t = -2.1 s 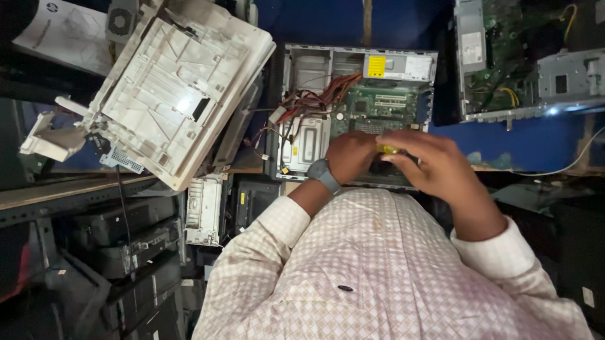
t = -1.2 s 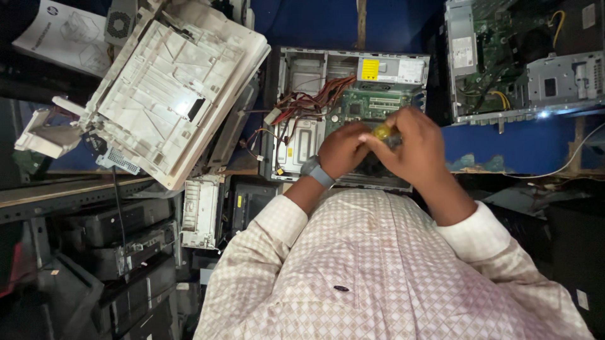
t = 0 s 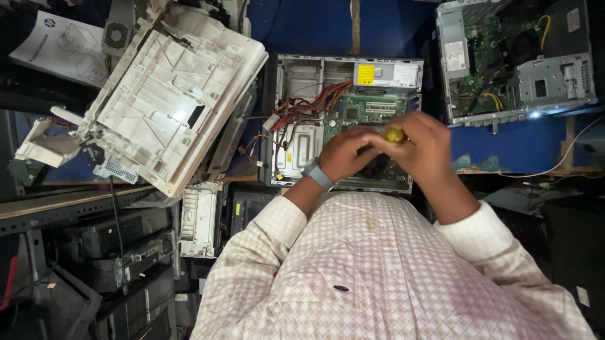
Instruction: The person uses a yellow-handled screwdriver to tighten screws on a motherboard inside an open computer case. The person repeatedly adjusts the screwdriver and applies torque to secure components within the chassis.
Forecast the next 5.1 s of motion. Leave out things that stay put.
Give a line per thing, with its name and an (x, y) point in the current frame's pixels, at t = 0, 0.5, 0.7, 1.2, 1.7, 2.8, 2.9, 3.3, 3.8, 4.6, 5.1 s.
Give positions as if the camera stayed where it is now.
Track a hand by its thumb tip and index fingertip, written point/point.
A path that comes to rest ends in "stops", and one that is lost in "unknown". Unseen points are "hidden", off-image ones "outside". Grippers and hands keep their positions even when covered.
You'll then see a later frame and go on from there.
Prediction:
yellow-handled screwdriver: (392, 136) (379, 137) (385, 132) (384, 130) (376, 142) (361, 143) (366, 140) (369, 138) (380, 134) (374, 135) (385, 124)
left hand: (379, 151)/(381, 140) (370, 147)/(373, 141) (373, 144)/(374, 136) (369, 145)/(377, 137) (367, 151)/(377, 146) (366, 149)/(367, 146) (366, 147)/(371, 141) (370, 146)/(372, 139) (371, 148)/(371, 144) (366, 143)/(372, 139) (366, 142)/(372, 136)
right hand: (368, 136)/(390, 127) (373, 147)/(376, 127) (364, 131)/(394, 126) (369, 138)/(389, 123) (367, 150)/(368, 128) (370, 161)/(360, 145) (375, 150)/(370, 134) (361, 142)/(373, 119) (359, 132)/(394, 144) (362, 147)/(373, 124) (364, 130)/(373, 116)

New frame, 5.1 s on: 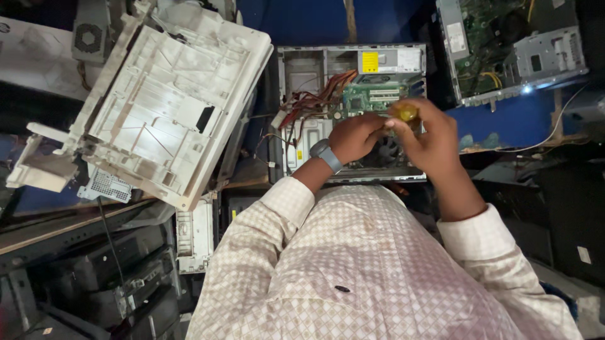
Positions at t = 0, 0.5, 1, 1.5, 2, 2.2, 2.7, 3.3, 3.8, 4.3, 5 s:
yellow-handled screwdriver: (405, 113) (442, 131) (449, 162) (438, 169) (438, 172) (438, 172) (433, 175) (439, 181) hidden hidden (426, 182)
left hand: (381, 133)/(386, 126) (416, 143)/(423, 128) (433, 172)/(431, 165) (422, 178)/(422, 170) (420, 179)/(423, 171) (419, 179)/(421, 171) (415, 179)/(416, 173) (414, 181)/(411, 174) (403, 186)/(401, 179) (415, 181)/(415, 170) (402, 183)/(399, 176)
right hand: (390, 121)/(399, 106) (434, 140)/(439, 118) (446, 171)/(447, 155) (436, 178)/(436, 164) (436, 182)/(436, 167) (436, 182)/(435, 167) (435, 185)/(432, 170) (450, 183)/(440, 182) (424, 183)/(438, 192) (465, 178)/(443, 186) (441, 191)/(437, 185)

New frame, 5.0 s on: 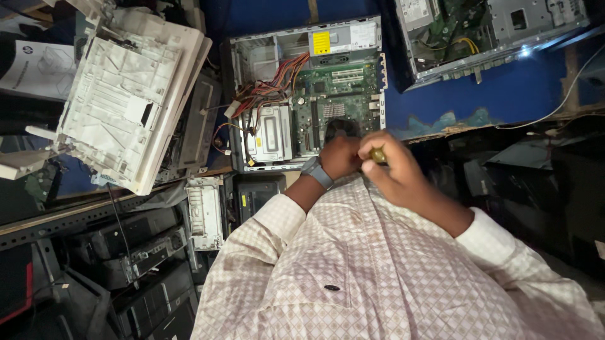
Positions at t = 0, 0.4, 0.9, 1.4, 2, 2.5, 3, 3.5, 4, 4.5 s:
yellow-handled screwdriver: (377, 155) (372, 151) (366, 146) hidden hidden hidden (373, 157) (369, 158) (370, 159) (365, 163)
left hand: (368, 159)/(366, 152) (375, 157)/(378, 145) (368, 150)/(368, 141) (369, 168)/(370, 157) (367, 166)/(367, 159) (373, 159)/(377, 143) (371, 156)/(370, 147) (368, 160)/(370, 149) (368, 160)/(370, 148) (361, 163)/(373, 153)
right hand: (367, 163)/(368, 156) (373, 168)/(390, 169) (360, 155)/(361, 149) (363, 157)/(381, 169) (362, 152)/(381, 169) (374, 162)/(377, 169) (366, 167)/(375, 154) (369, 173)/(367, 147) (382, 175)/(371, 150) (398, 155)/(387, 130)

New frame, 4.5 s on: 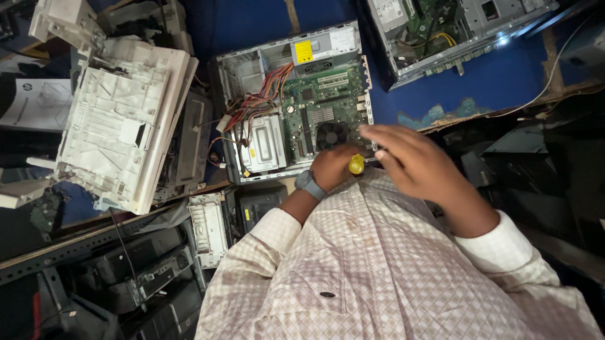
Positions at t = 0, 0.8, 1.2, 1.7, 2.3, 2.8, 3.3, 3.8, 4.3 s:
yellow-handled screwdriver: (356, 164) (281, 175) (272, 179) (269, 176) (273, 176) (274, 177) (273, 171) (271, 175) (332, 152)
left hand: (353, 165)/(363, 155) (326, 166)/(324, 161) (321, 169)/(316, 164) (321, 166)/(315, 160) (323, 166)/(318, 160) (324, 166)/(322, 163) (323, 164)/(322, 159) (322, 165)/(319, 161) (347, 157)/(354, 149)
right hand: (381, 154)/(366, 130) (385, 154)/(379, 139) (389, 149)/(380, 139) (391, 145)/(382, 140) (389, 145)/(384, 147) (389, 145)/(384, 148) (383, 148)/(377, 145) (388, 140)/(379, 139) (347, 164)/(328, 119)

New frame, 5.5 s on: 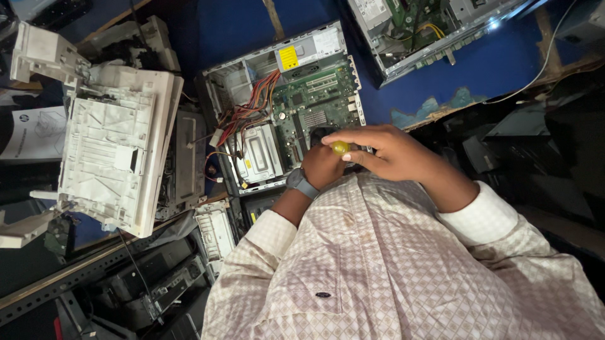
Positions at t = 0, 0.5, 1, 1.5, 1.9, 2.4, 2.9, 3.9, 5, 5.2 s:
yellow-handled screwdriver: (341, 148) (342, 147) (343, 146) (357, 154) (364, 156) (371, 147) (380, 151) hidden (371, 140) (363, 151)
left hand: (346, 155)/(350, 148) (349, 155)/(353, 148) (348, 155)/(352, 147) (356, 161)/(360, 151) (357, 165)/(358, 156) (361, 153)/(362, 145) (359, 153)/(362, 133) (362, 150)/(367, 131) (363, 158)/(366, 134) (360, 158)/(371, 145)
right hand: (345, 158)/(329, 140) (345, 157)/(329, 139) (346, 157)/(330, 139) (335, 166)/(361, 151) (350, 165)/(342, 145) (354, 153)/(349, 135) (356, 147)/(375, 143) (359, 160)/(350, 146) (352, 144)/(379, 132) (350, 162)/(356, 137)

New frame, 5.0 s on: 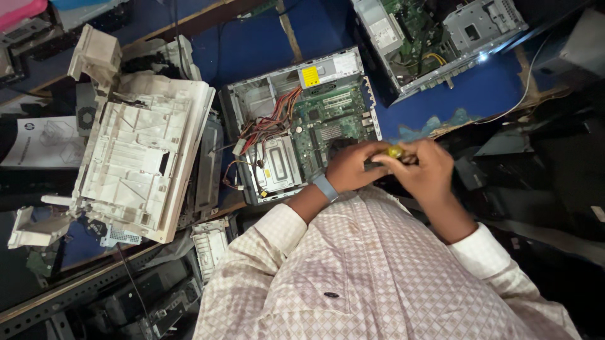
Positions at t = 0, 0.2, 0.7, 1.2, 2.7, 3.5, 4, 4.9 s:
yellow-handled screwdriver: (394, 153) (387, 163) (386, 159) (387, 158) hidden (375, 160) (381, 163) (393, 169)
left hand: (384, 170)/(388, 148) (380, 170)/(390, 159) (380, 169)/(391, 155) (384, 166)/(392, 151) (370, 168)/(372, 162) (372, 165)/(360, 159) (367, 174)/(371, 164) (378, 173)/(377, 163)
right hand: (377, 156)/(404, 145) (377, 172)/(385, 148) (375, 163)/(389, 147) (384, 163)/(391, 143) (374, 159)/(379, 169) (361, 178)/(371, 158) (374, 161)/(393, 169) (386, 183)/(398, 184)

